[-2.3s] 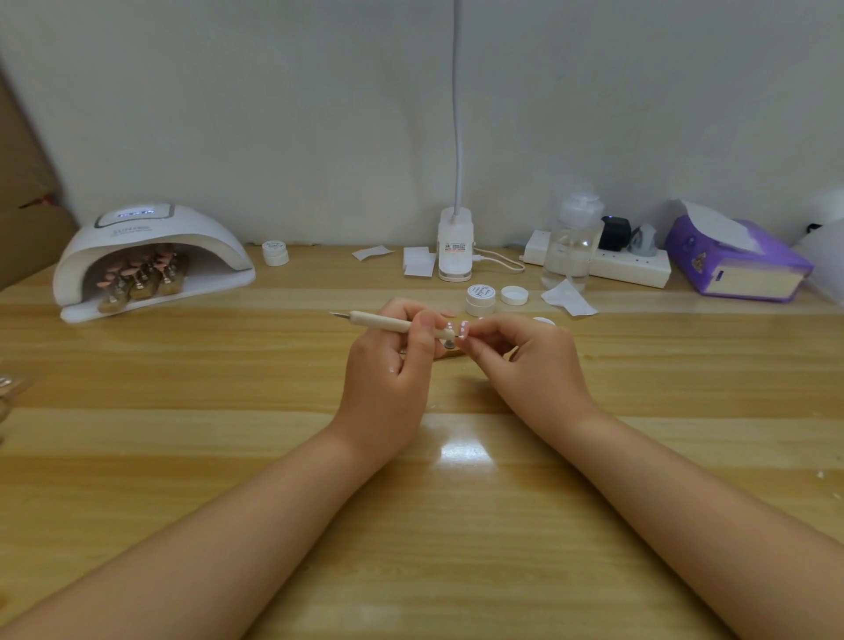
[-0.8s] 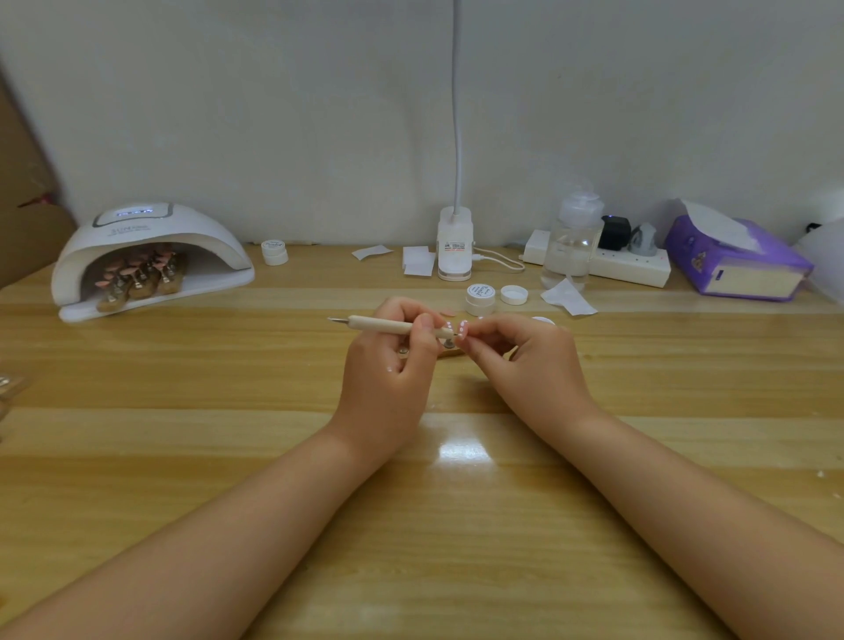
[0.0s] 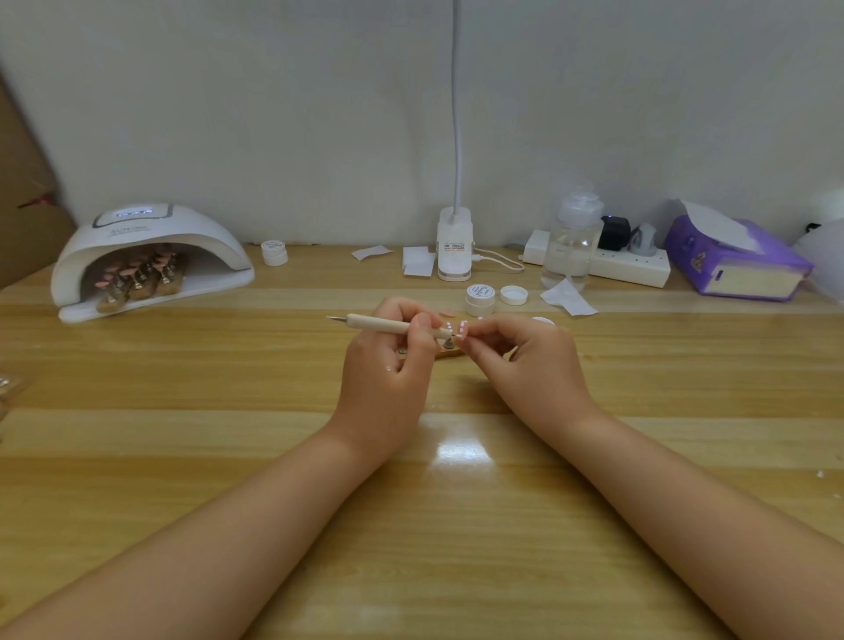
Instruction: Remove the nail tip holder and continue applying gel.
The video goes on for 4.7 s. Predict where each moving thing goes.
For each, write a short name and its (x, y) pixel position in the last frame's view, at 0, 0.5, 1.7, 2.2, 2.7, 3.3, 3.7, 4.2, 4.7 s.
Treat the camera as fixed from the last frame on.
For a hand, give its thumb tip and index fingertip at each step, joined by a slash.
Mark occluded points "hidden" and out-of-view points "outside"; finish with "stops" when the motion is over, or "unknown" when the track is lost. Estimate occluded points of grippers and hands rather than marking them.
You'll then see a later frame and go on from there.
white dotting tool: (389, 326) (390, 326) (390, 325) (390, 326) (382, 327) (392, 332) (392, 332) (349, 313) (346, 313)
metal holder with pink nail tip: (462, 333) (462, 334) (462, 333) (462, 333) (465, 331) (464, 330) (465, 330) (468, 324) (439, 334)
left hand: (426, 311)/(440, 323) (429, 312)/(443, 326) (423, 310)/(441, 325) (425, 312)/(443, 325) (415, 309)/(431, 313) (429, 316)/(446, 321) (429, 314)/(447, 321) (376, 292)/(394, 298) (367, 291)/(388, 298)
right hand: (457, 338)/(455, 334) (460, 339)/(456, 333) (459, 339)/(455, 333) (459, 337)/(455, 332) (458, 334)/(456, 332) (460, 339)/(456, 331) (460, 340)/(456, 334) (461, 329)/(460, 324) (436, 332)/(436, 337)

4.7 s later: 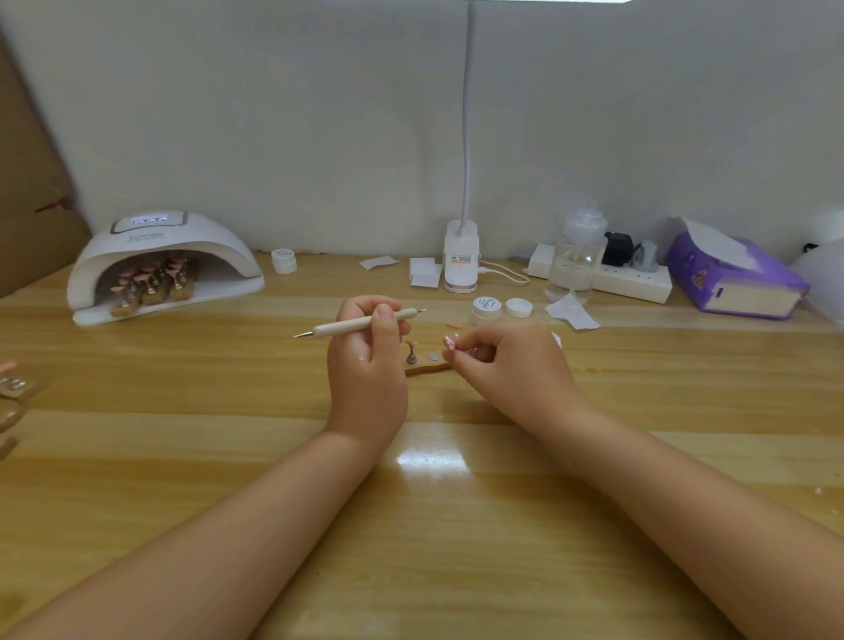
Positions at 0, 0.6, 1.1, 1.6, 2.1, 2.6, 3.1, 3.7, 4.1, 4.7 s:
white dotting tool: (360, 323) (363, 324) (366, 325) (370, 326) (395, 333) (420, 347) (425, 347) (430, 351) (431, 350) (405, 330)
metal holder with pink nail tip: (450, 346) (429, 351) stops
open white gel jar: (557, 340) (557, 340) (557, 340) (557, 340) (554, 340) (500, 363) (495, 367) stops
left hand: (381, 302)/(400, 310) (383, 305)/(401, 313) (390, 307)/(406, 311) (392, 307)/(410, 313) (421, 317)/(437, 324) (448, 333)/(464, 343) (452, 336)/(464, 353) (457, 341)/(470, 357) (458, 343)/(471, 356) (435, 315)/(447, 331)
right hand: (446, 343)/(444, 349) (433, 339)/(433, 354) (436, 349)/(447, 368) (547, 341)/(574, 317) (536, 345)/(554, 337) (487, 380)/(513, 359) (482, 385)/(507, 360) stops

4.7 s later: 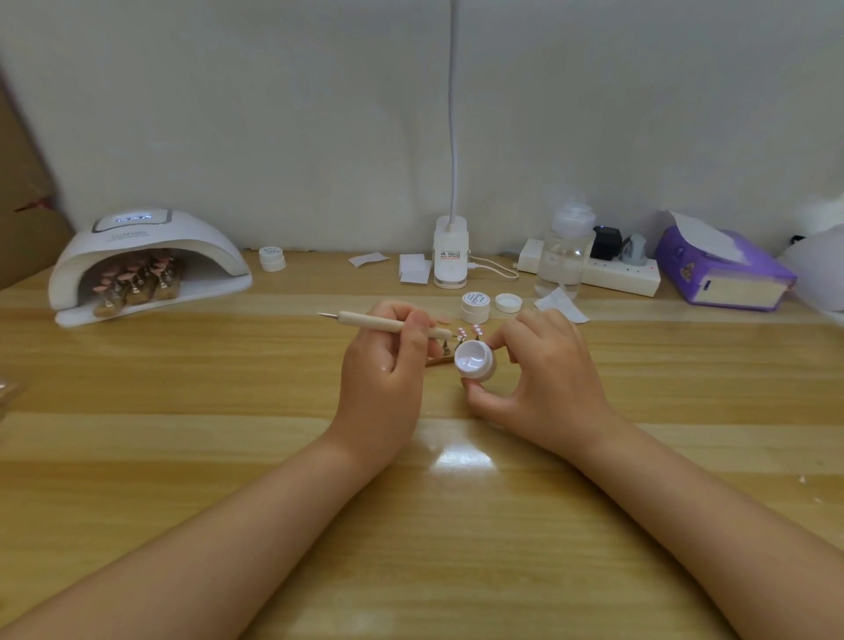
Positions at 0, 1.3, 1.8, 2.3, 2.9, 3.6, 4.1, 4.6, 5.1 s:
white dotting tool: (389, 326) (330, 310) (325, 308) (326, 309) (322, 311) (358, 313) (379, 322) (388, 331) (387, 334)
metal holder with pink nail tip: (398, 349) (398, 349) (398, 349) (398, 349) (394, 352) (462, 345) stops
open white gel jar: (475, 360) (530, 339) (531, 336) stops
left hand: (420, 310)/(432, 326) (336, 285)/(364, 305) (335, 287)/(364, 305) (333, 288)/(363, 305) (324, 291)/(355, 306) (369, 288)/(410, 303) (406, 305)/(431, 316) (428, 317)/(440, 325) (426, 320)/(440, 325)
right hand: (472, 378)/(493, 354) (522, 340)/(540, 337) (454, 344)/(464, 343) (404, 343)/(412, 355) (394, 337)/(405, 359) (460, 354)/(457, 358) (460, 352)/(458, 355) (456, 344)/(453, 341) (456, 345)/(453, 343)

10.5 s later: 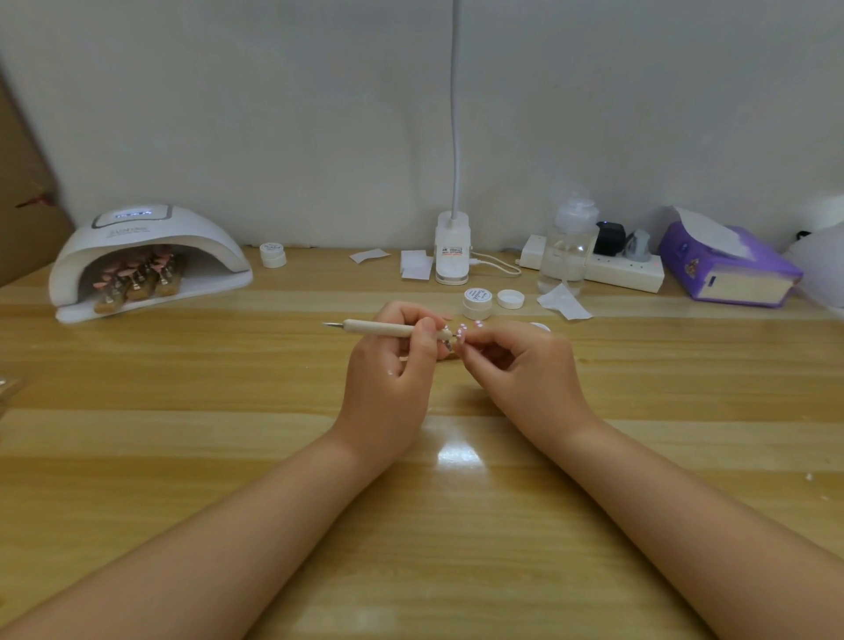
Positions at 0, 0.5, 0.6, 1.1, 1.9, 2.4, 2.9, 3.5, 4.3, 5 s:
white dotting tool: (389, 329) (388, 329) (389, 329) (388, 329) (372, 322) (317, 308) (317, 308) (332, 309) (369, 313) (411, 329)
metal holder with pink nail tip: (460, 338) (461, 339) (461, 339) (461, 338) (463, 336) (438, 330) (394, 342) (400, 344) hidden hidden
open white gel jar: (538, 327) (538, 327) (538, 327) (538, 327) (538, 327) (538, 327) (538, 327) (529, 328) (517, 330) (470, 358)
left hand: (428, 316)/(443, 327) (428, 317)/(443, 326) (429, 317)/(445, 326) (428, 316)/(443, 325) (408, 302)/(426, 310) (339, 288)/(360, 294) (337, 290)/(357, 295) (355, 290)/(374, 297) (401, 297)/(419, 310) (445, 322)/(455, 342)
right hand: (460, 343)/(456, 341) (462, 343)/(457, 340) (462, 344)/(458, 339) (462, 342)/(458, 340) (461, 342)/(458, 336) (433, 331)/(432, 336) (397, 332)/(394, 343) (450, 327)/(479, 342) (503, 345)/(527, 329) (466, 375)/(494, 356)

